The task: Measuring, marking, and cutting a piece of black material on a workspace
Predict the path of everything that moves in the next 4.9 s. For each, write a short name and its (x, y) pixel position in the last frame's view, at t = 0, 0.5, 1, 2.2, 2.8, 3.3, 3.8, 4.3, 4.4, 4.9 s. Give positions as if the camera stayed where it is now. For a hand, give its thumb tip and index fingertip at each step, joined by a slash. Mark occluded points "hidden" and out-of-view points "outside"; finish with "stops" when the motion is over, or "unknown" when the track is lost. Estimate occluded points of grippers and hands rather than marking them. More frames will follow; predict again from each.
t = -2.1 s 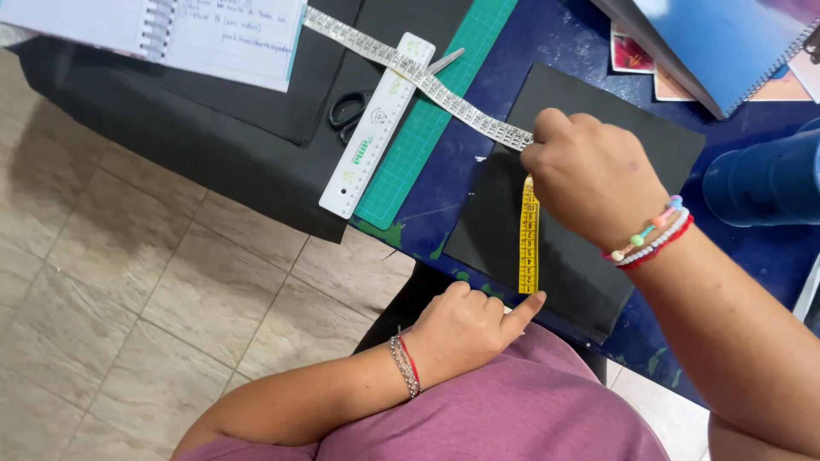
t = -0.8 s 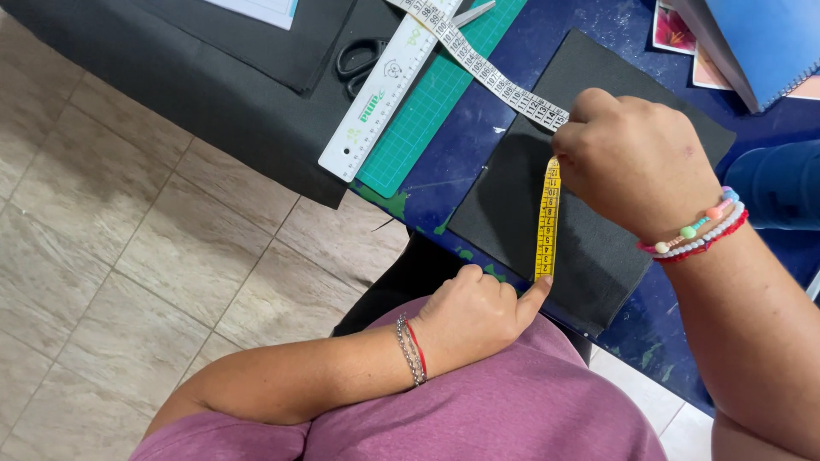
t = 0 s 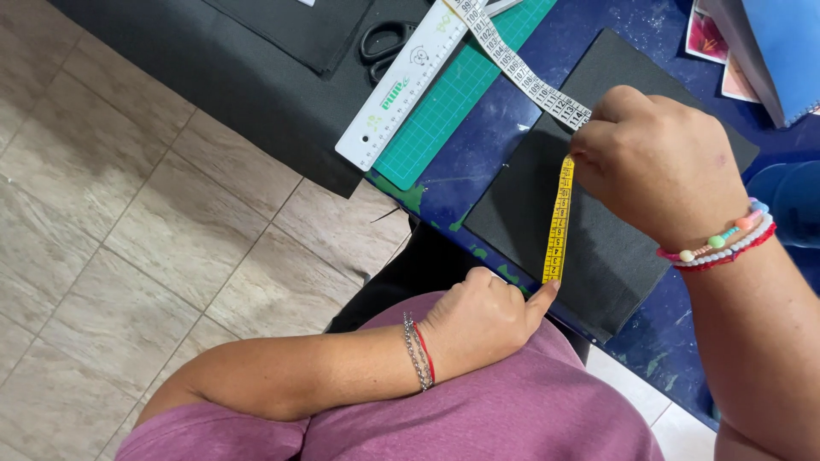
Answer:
yellow and white measuring tape: (553, 102) (539, 91) (524, 174) (519, 175) (521, 176) (524, 175) (574, 112) (576, 110) (577, 108) (602, 129)
left hand: (520, 304)/(552, 285) (523, 309)/(553, 285) (522, 314)/(553, 284) (523, 315)/(555, 284) (524, 318)/(556, 286) (528, 315)/(557, 284) (513, 309)/(550, 283) (516, 325)/(544, 281) (514, 323)/(544, 281) (495, 296)/(531, 278)
right hand: (582, 146)/(587, 156) (556, 139)/(565, 153) (526, 142)/(527, 155) (514, 147)/(523, 139) (513, 147)/(523, 138) (520, 148)/(536, 135) (611, 138)/(622, 133) (614, 146)/(623, 137) (613, 147)/(625, 144) (668, 177)/(674, 178)

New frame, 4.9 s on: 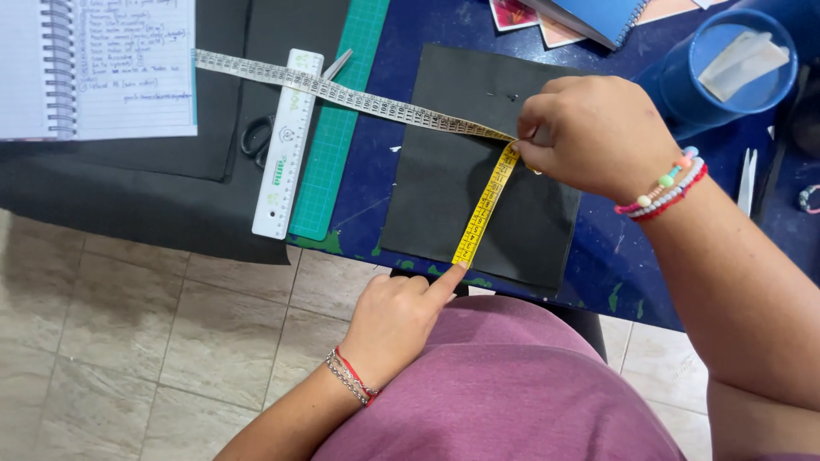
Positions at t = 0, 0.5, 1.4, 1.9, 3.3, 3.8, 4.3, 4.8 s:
yellow and white measuring tape: (448, 124) (456, 131) (483, 104) (475, 100) (475, 103) (480, 109) (480, 121) (481, 125)
white tailor's chalk: hidden hidden hidden (582, 161) (579, 173) (584, 176) (595, 185) (591, 185)
left hand: (436, 297)/(459, 268) (443, 295)/(462, 267) (437, 296)/(458, 267) (433, 292)/(460, 267) (443, 277)/(467, 258) stops
right hand: (522, 137)/(530, 135) (556, 159)/(558, 157) (567, 170)/(563, 170) (566, 179)/(571, 172) (568, 185)/(571, 180) (572, 189)/(572, 189) (589, 197)/(586, 199) (581, 197)/(578, 200)

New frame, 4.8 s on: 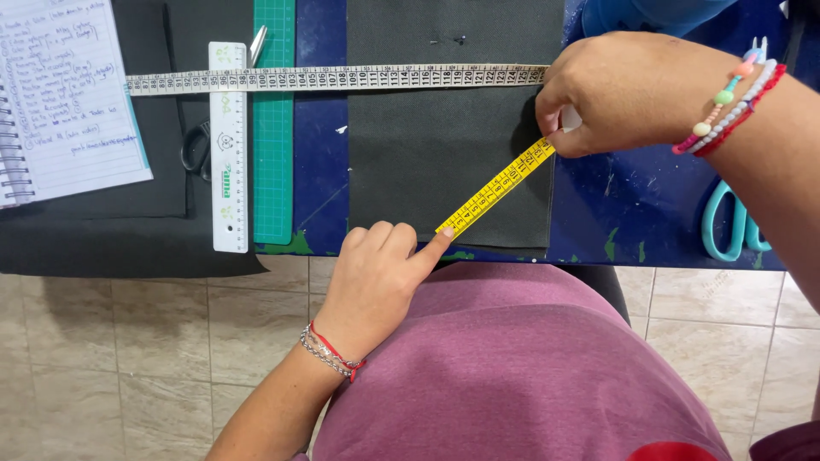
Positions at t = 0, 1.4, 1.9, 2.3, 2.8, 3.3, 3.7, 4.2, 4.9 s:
white tailor's chalk: (570, 119) (572, 124) (570, 130) (568, 131) (565, 138) (554, 135) (557, 138) (618, 160) (606, 178)
left hand: (415, 255)/(448, 232) (422, 250)/(448, 232) (419, 250)/(447, 232) (418, 248)/(447, 232) (420, 248)/(447, 232) (531, 176)/(541, 177) (520, 187)/(538, 171) (514, 184)/(528, 178) (521, 185)/(535, 173)
right hand: (560, 136)/(559, 140) (560, 150)/(559, 146) (560, 151)/(556, 145) (562, 149)/(556, 143) (556, 151)/(560, 143) (556, 143)/(569, 136) (548, 147)/(561, 139) (598, 172)/(621, 123) (579, 167)/(586, 151)

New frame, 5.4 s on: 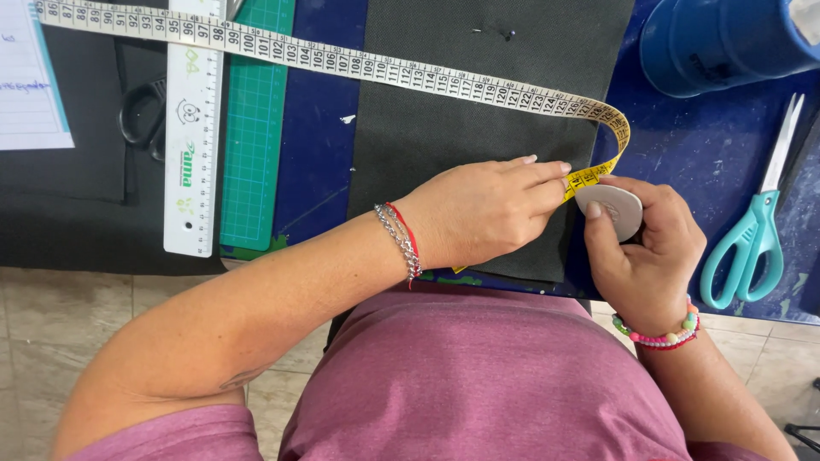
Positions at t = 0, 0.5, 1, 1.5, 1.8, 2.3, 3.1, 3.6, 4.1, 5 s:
yellow and white measuring tape: (448, 83) (449, 81) (455, 79) (456, 79) (457, 79) (441, 79) (333, 59) outside stops
white tailor's chalk: (612, 210) (623, 209) (616, 208) (609, 206) (609, 213) (652, 204) (674, 216) stops
teal-handled scissors: (762, 207) (762, 207) (762, 207) (762, 207) (762, 207) (762, 207) (747, 209) (748, 226) (801, 272) (616, 360)
pinned black fabric piece: (480, 125) (480, 125) (480, 125) (480, 125) (480, 125) (480, 125) (480, 125) (471, 132) (493, 145) (509, 160)
left hand: (536, 223)/(547, 212) (538, 215)/(543, 209) (544, 221)/(545, 211) (541, 221)/(545, 209) (540, 215)/(546, 205) (533, 205)/(547, 206) (230, 53)/(258, 1) (422, 284)/(422, 216) (459, 314)/(419, 241) (500, 309)/(532, 304)
right hand: (600, 203)/(608, 187) (610, 202)/(610, 185) (603, 198)/(605, 185) (597, 198)/(599, 184) (596, 205)/(593, 194) (644, 202)/(690, 167) (732, 273)/(764, 236) (750, 294)/(782, 245) (735, 319)/(784, 268) (642, 411)/(568, 354)

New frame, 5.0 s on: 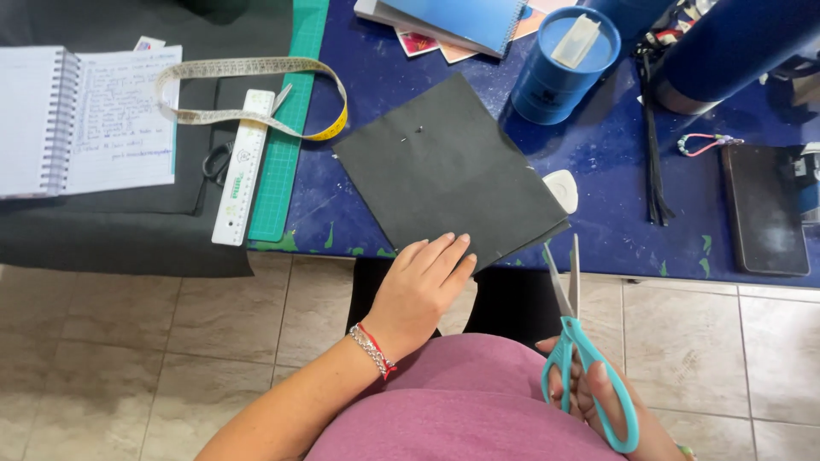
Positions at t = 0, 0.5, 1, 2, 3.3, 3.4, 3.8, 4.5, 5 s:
teal-handled scissors: (571, 329) (556, 333) (538, 340) (500, 299) (499, 291) (498, 290) (499, 293) (498, 295) (499, 280)
left hand: (449, 268)/(471, 260) (487, 284)/(473, 259) (474, 264)/(474, 256) (477, 277)/(482, 276) (482, 282)/(487, 281) (482, 282)/(486, 280) (481, 284)/(486, 282) (477, 285)/(484, 282) (475, 287)/(480, 287)
right hand: (600, 365)/(540, 347) (578, 369)/(524, 352) (556, 375)/(517, 358) (494, 317)/(473, 313) (487, 307)/(473, 332) (486, 307)/(472, 331) (486, 310)/(475, 330) (480, 314)/(475, 329) (485, 293)/(474, 316)

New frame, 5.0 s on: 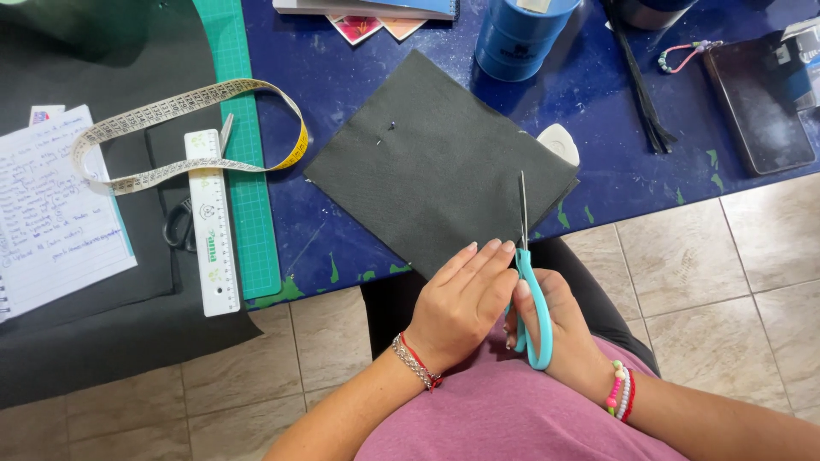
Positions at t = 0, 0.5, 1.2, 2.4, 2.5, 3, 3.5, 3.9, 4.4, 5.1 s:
teal-handled scissors: (524, 261) (527, 249) (527, 247) (530, 226) (530, 226) (534, 228) (532, 214) (536, 212) (554, 215) (643, 261)
pinned black fabric piece: (438, 168) (439, 165) (439, 161) (437, 164) (435, 164) (426, 160) (421, 161) (422, 160) (411, 162) (431, 193)
black triangular fabric scrap: hidden hidden hidden hidden hidden hidden hidden hidden (534, 171) (550, 186)
left hand: (507, 281)/(511, 276) (503, 276)/(513, 263) (505, 271)/(516, 256) (498, 285)/(516, 264) (499, 287)/(516, 264) (495, 288)/(515, 262) (492, 290)/(508, 267) (493, 292)/(508, 269) (486, 280)/(499, 256) (484, 321)/(450, 294)
right hand: (515, 280)/(508, 304) (519, 270)/(515, 272) (513, 260)/(510, 283) (519, 239)/(523, 249) (519, 240)/(524, 250) (522, 249)/(527, 257) (530, 223)/(532, 238) (533, 218)/(535, 238) (553, 231)/(546, 244) (701, 286)/(633, 287)

